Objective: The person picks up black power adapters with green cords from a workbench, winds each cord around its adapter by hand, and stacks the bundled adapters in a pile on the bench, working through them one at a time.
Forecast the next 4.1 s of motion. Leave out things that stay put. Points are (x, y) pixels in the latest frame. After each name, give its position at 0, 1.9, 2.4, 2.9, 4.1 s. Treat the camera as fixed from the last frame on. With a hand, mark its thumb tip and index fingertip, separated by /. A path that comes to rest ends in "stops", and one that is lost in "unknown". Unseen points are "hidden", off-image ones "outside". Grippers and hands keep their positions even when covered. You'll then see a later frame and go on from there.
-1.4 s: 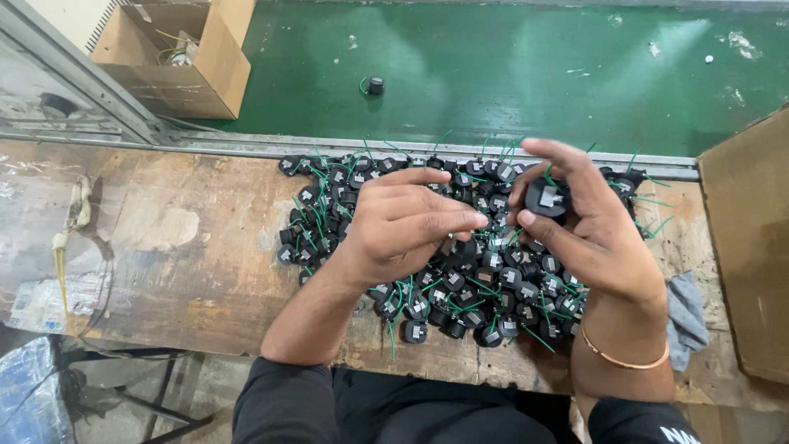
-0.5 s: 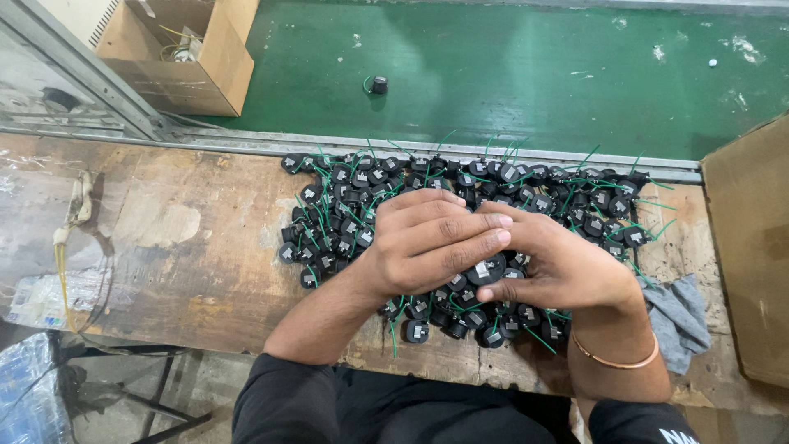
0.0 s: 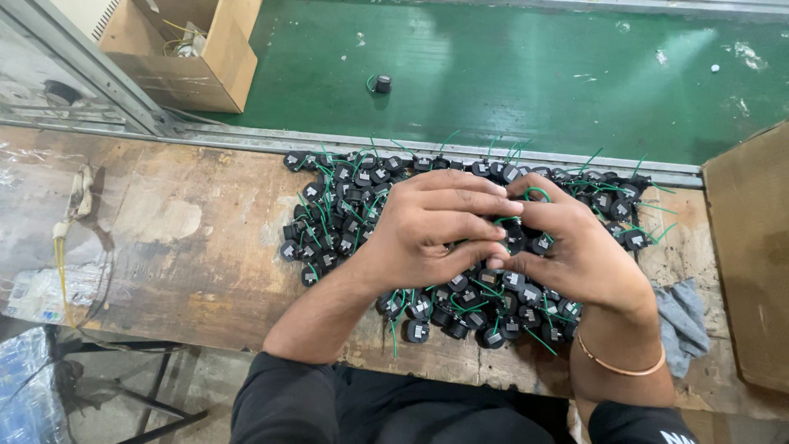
black adapter with green cord: hidden hidden (488, 205) (513, 231) (569, 208)
left hand: (497, 247)/(498, 231) (426, 216)/(429, 216) (458, 198)/(477, 192) (472, 195)/(481, 181) (452, 246)/(463, 239)
right hand: (497, 269)/(494, 226) outside (509, 232)/(532, 141) (494, 262)/(495, 155) (537, 211)/(535, 168)

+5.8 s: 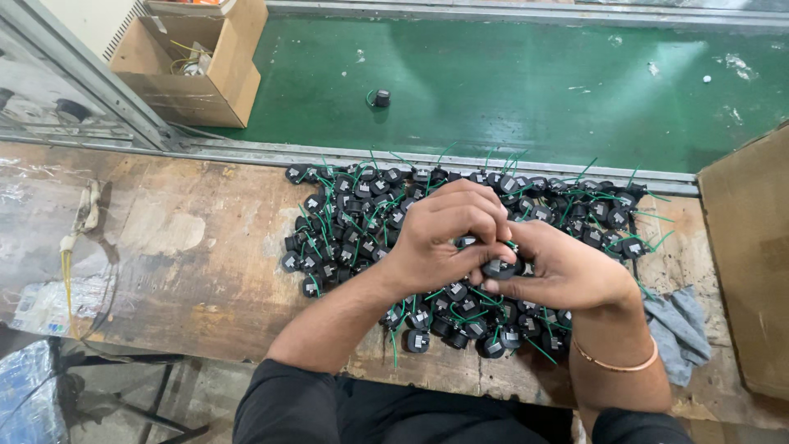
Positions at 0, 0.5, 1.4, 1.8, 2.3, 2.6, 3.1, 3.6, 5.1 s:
black adapter with green cord: (498, 265) (550, 215) (543, 236) (506, 240) hidden hidden hidden hidden hidden
black adapter with green cord: hidden hidden (470, 216) (459, 247) (497, 243) (484, 254) (514, 256) (590, 235) (488, 265)
left hand: (512, 255)/(489, 237) (488, 252)/(509, 189) (464, 203)/(466, 201) (465, 213)/(467, 206) (486, 250)/(480, 227) (504, 247)/(472, 229) (476, 216)/(469, 199) (441, 213)/(446, 212) (464, 209)/(470, 204)
right hand: (490, 287)/(477, 261) (522, 240)/(543, 147) (522, 263)/(532, 160) (479, 277)/(470, 206) (485, 272)/(481, 234) (485, 271)/(475, 245) (499, 283)/(500, 249) (536, 255)/(568, 230) (450, 282)/(450, 236)

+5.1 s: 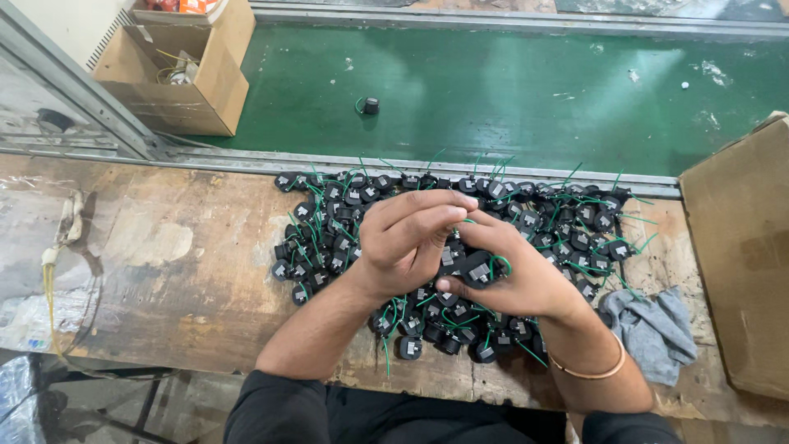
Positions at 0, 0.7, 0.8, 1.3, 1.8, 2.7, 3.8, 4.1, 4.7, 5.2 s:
black adapter with green cord: (478, 270) (520, 260) (559, 250) (696, 225) (679, 209) (520, 217) (535, 229) (530, 234) hidden hidden
black adapter with green cord: (451, 257) (480, 248) (518, 231) (679, 186) (665, 167) (500, 189) (520, 197) (515, 202) hidden hidden
left hand: (453, 215)/(459, 210) (474, 241)/(449, 214) (466, 233)/(449, 208) (435, 228)/(445, 225) (441, 241)/(452, 234) (440, 196)/(447, 185) (461, 217)/(447, 203) (461, 205)/(444, 195) (449, 271)/(479, 230) (431, 257)/(434, 252)
right hand: (441, 288)/(440, 242) (478, 266)/(476, 223) (500, 254)/(507, 210) (655, 213)/(655, 174) (664, 189)/(658, 158) (485, 216)/(483, 180) (484, 234)/(498, 187) (478, 238)/(494, 191) outside outside

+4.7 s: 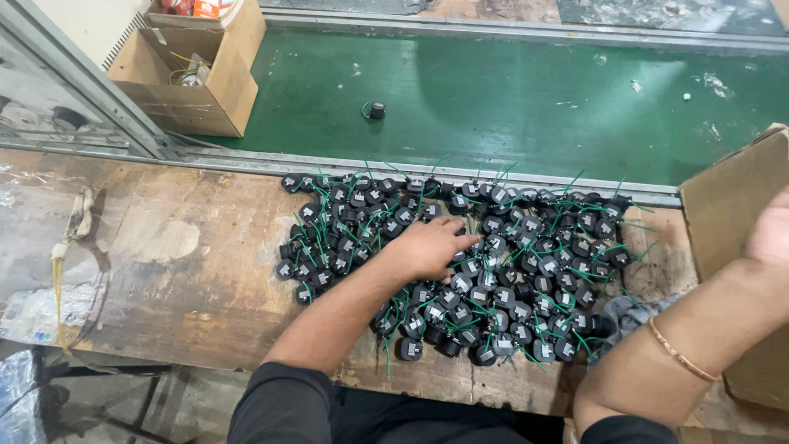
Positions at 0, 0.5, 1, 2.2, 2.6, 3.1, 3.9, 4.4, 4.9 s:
black adapter with green cord: hidden hidden (460, 208) (468, 263) (494, 247) (544, 223) (553, 219) (493, 260) hidden
black adapter with green cord: hidden hidden hidden hidden hidden hidden hidden (462, 252) (487, 233)
left hand: (450, 275)/(481, 235) (433, 261)/(436, 256) (441, 217)/(454, 210) (464, 232)/(469, 221) (473, 252)/(466, 235) (440, 267)/(445, 238) (431, 269)/(433, 262) (458, 233)/(471, 228) (472, 235)/(472, 221)
right hand: outside outside (726, 213)/outside (442, 279)/(450, 253) (463, 257)/(469, 226) (518, 231)/(531, 187) (527, 224)/(528, 185) (465, 291)/(454, 228) (475, 258)/(498, 163)

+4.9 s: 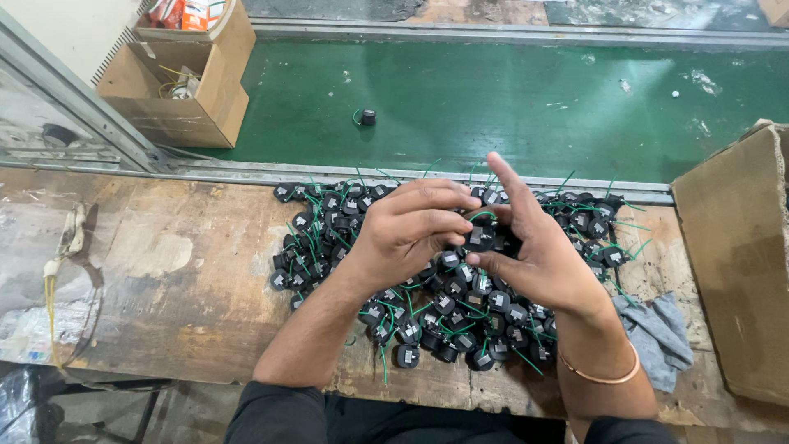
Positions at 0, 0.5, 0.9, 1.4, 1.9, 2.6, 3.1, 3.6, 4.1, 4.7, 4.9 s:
black adapter with green cord: (480, 237) (471, 252) (539, 218) (540, 210) (481, 243) hidden hidden hidden hidden hidden hidden
black adapter with green cord: hidden hidden hidden hidden (453, 249) (464, 237) hidden hidden hidden hidden hidden
black adapter with green cord: hidden hidden hidden hidden hidden hidden hidden hidden (483, 228) (479, 269) (493, 251)
left hand: (464, 240)/(463, 225) (465, 244)/(454, 223) (403, 230)/(407, 212) (392, 202)/(392, 202) (450, 214)/(460, 205) (473, 224)/(449, 209) (423, 239)/(427, 215) (407, 234)/(410, 214) (483, 247)/(475, 230) (471, 221)/(480, 199) (469, 246)/(473, 230)
right hand: (468, 262)/(488, 167) (466, 268)/(484, 175) (509, 223)/(505, 187) (510, 218)/(503, 186) (451, 272)/(447, 218) (465, 255)/(469, 218) unknown

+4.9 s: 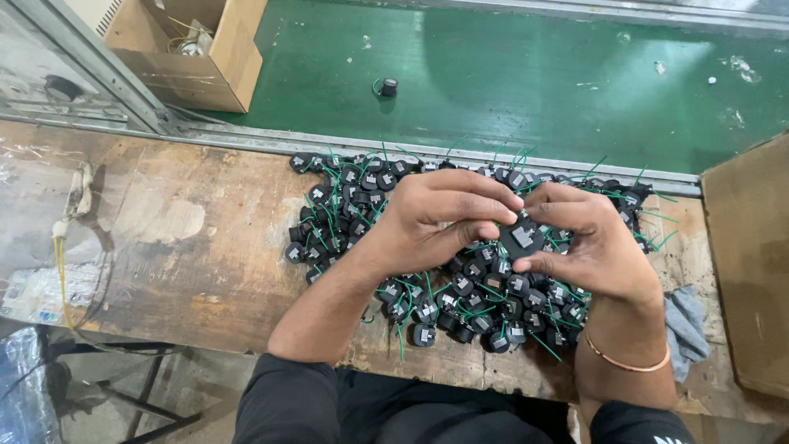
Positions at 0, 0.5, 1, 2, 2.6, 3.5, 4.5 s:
black adapter with green cord: (521, 237) (546, 231) (617, 232) hidden hidden hidden hidden
black adapter with green cord: hidden hidden hidden (506, 230) (520, 241) hidden hidden
left hand: (499, 230)/(505, 214) (491, 197)/(473, 188) (456, 185)/(454, 168) (487, 232)/(495, 220) (392, 254)/(398, 245) (468, 224)/(468, 216) (454, 239)/(442, 223)
right hand: (512, 272)/(520, 225) (521, 248)/(545, 208) (574, 243)/(615, 202) (485, 250)/(497, 223) (495, 248)/(509, 216) (456, 279)/(464, 231) (465, 260)/(476, 229)

